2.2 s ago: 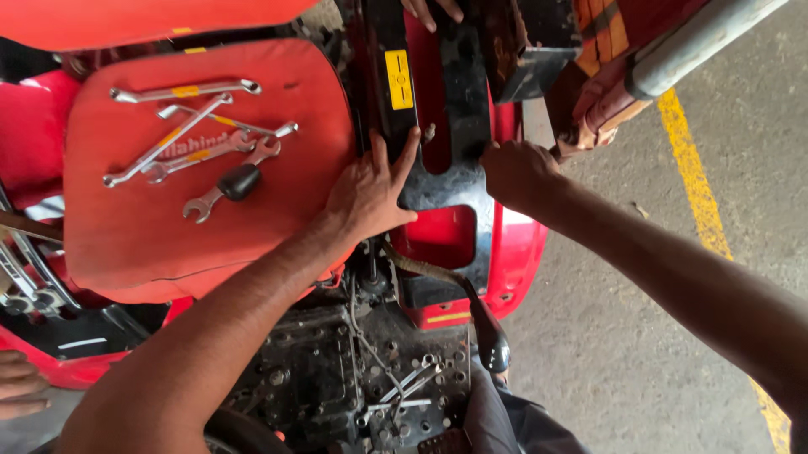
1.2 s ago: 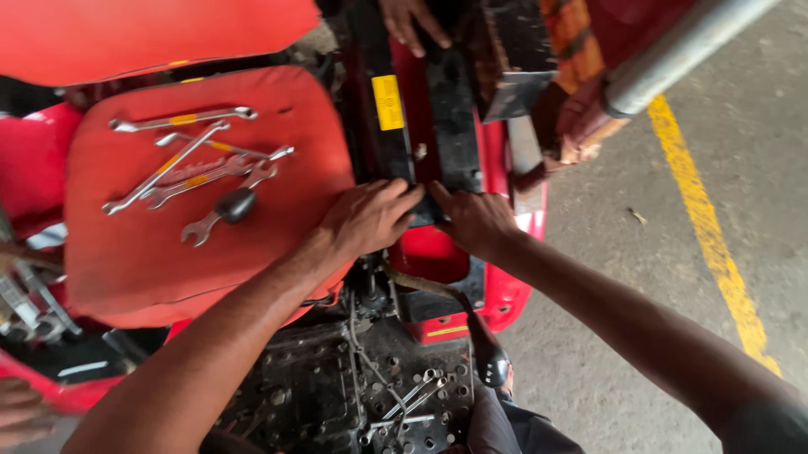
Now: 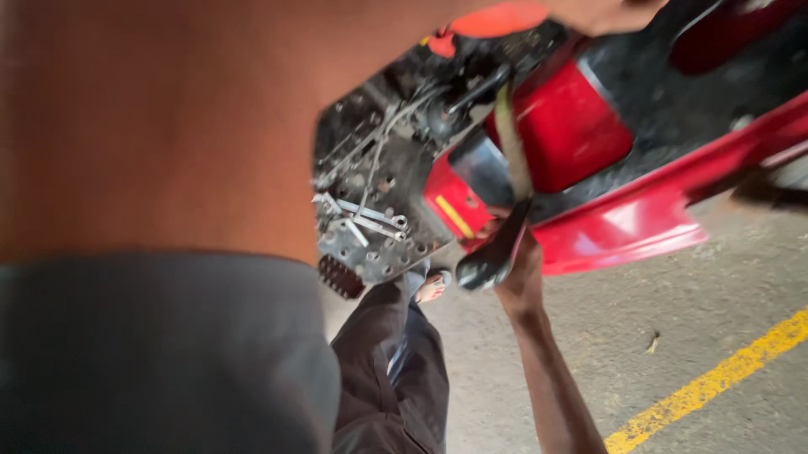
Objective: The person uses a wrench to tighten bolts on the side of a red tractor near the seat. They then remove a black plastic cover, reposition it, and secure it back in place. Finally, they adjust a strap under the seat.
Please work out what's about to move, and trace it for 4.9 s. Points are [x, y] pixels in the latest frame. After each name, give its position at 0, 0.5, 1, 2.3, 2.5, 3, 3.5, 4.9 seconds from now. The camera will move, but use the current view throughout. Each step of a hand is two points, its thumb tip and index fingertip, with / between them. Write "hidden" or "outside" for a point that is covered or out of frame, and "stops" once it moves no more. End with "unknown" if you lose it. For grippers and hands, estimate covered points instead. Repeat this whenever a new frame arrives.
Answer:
black plastic cover with cutouts: [650, 86] [662, 59] [654, 48] [634, 87] [635, 81] [633, 70] [647, 76] [661, 64]
right hand: [483, 240]/[492, 218] [496, 246]/[491, 234] [540, 186]/[539, 155] [531, 211]/[537, 199] [535, 227]/[536, 210] [492, 278]/[493, 270] [493, 257]/[529, 236] [514, 246]/[519, 233]

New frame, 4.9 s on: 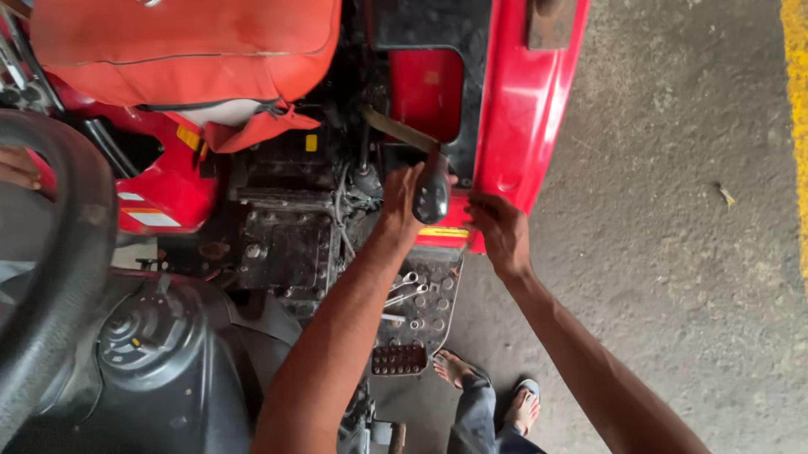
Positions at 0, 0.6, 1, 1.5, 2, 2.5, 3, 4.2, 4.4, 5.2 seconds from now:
left hand: [455, 172]/[440, 164] [447, 165]/[440, 162] [449, 166]/[440, 154] [456, 174]/[439, 173] [457, 174]/[438, 160] [429, 168]/[436, 155] [429, 160]/[432, 154] [427, 165]/[431, 163] [426, 168]/[430, 163] [414, 166]/[419, 177]
right hand: [477, 204]/[472, 194] [468, 190]/[469, 181] [468, 184]/[476, 181] [468, 187]/[469, 184] [469, 176]/[468, 181] [473, 172]/[456, 167] [471, 176]/[456, 170] [465, 167]/[452, 158] [473, 173]/[456, 165] [468, 157]/[455, 139]

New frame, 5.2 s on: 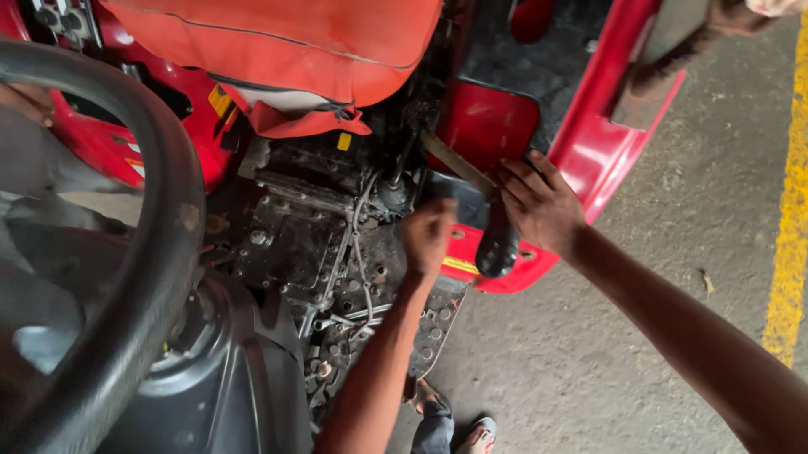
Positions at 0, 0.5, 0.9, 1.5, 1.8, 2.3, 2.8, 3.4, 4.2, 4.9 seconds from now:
black plastic cover with cutouts: [511, 66] [526, 79] [530, 76] [545, 96] [544, 94] [545, 93] [547, 95] [526, 80] stops
left hand: [455, 198]/[456, 209] [414, 185]/[420, 177] [414, 190]/[422, 172] [406, 174]/[414, 178] [421, 181]/[421, 178] [420, 172]/[424, 166] [420, 180]/[426, 171] [421, 187]/[420, 175] [420, 190]/[424, 182] [417, 193]/[420, 187]
right hand: [510, 203]/[502, 182] [520, 216]/[509, 193] [484, 211]/[460, 186] [490, 210]/[461, 207] [495, 182]/[467, 183] [492, 185]/[467, 185] [505, 194]/[471, 191] [440, 206]/[444, 168] [436, 198]/[442, 165] [436, 200]/[438, 167]

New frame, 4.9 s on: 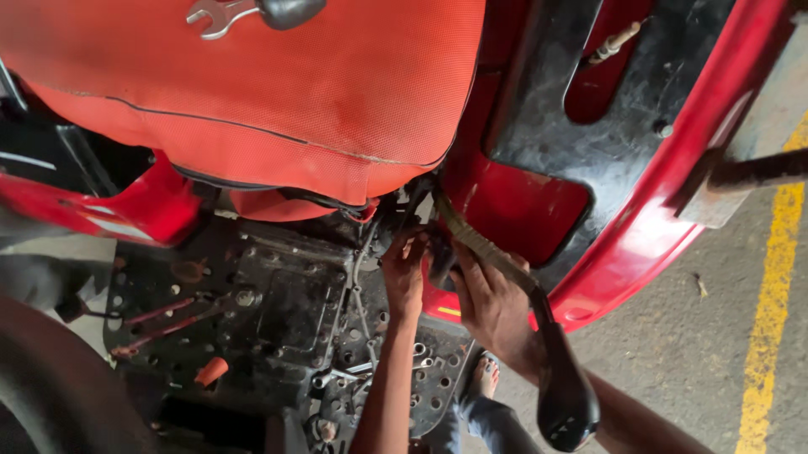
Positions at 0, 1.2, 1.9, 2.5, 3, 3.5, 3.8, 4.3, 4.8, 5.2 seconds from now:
black plastic cover with cutouts: [564, 146] [566, 152] [592, 155] [577, 153] [576, 164] [581, 172] [585, 177] [584, 171] [581, 166] [576, 169]
left hand: [424, 237]/[426, 230] [418, 247]/[422, 240] [427, 251]/[425, 243] [422, 258]/[430, 263] [427, 279]/[427, 280] [418, 276]/[415, 268] [430, 283]/[425, 273] [431, 279]/[427, 269] [428, 250]/[419, 238] [429, 253]/[421, 241]
right hand: [456, 273]/[459, 238] [474, 309]/[438, 290] [481, 295]/[453, 265] [452, 290]/[447, 241] [444, 296]/[445, 245] [458, 280]/[436, 253] [455, 279]/[437, 260] stops

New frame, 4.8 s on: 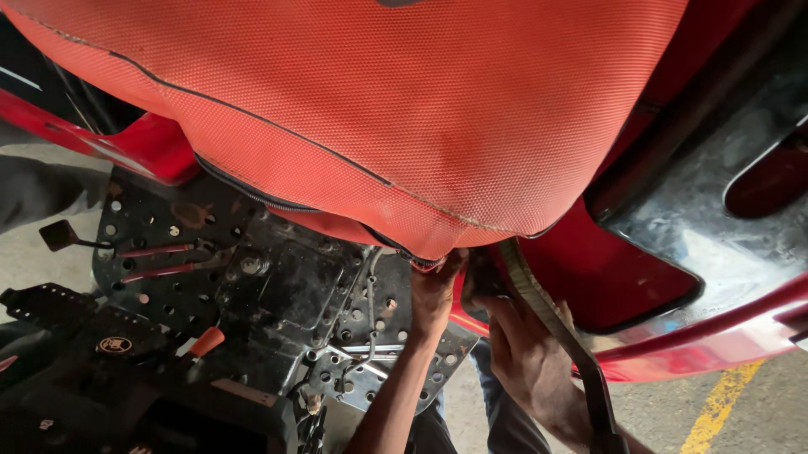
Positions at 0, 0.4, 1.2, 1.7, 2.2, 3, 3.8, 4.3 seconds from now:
black plastic cover with cutouts: [694, 233] [685, 234] [679, 229] [680, 231] [670, 238] [661, 216] [683, 210] [684, 213]
right hand: [497, 313]/[485, 298] [495, 306]/[481, 293] [494, 314]/[482, 297] [495, 311]/[484, 297] [495, 326]/[482, 305] [501, 326]/[467, 298] [497, 305]/[472, 282] [492, 311]/[473, 293]

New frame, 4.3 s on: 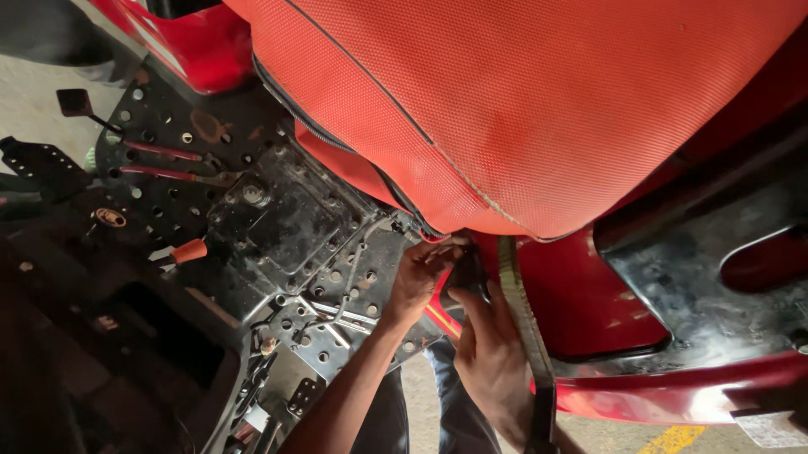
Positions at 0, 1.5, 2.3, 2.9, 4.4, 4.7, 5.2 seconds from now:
black plastic cover with cutouts: [682, 280] [682, 308] [679, 301] [672, 282] [693, 283] stops
left hand: [455, 256]/[463, 242] [427, 292]/[428, 277] [444, 269]/[448, 260] [461, 244]/[466, 235] [477, 232]/[486, 219] [475, 234]/[481, 224] [475, 238]/[480, 224]
right hand: [471, 314]/[459, 291] [447, 316]/[449, 282] [454, 312]/[454, 280] [461, 311]/[458, 270] [463, 274]/[493, 250] [464, 274]/[505, 237] [466, 274]/[492, 261]

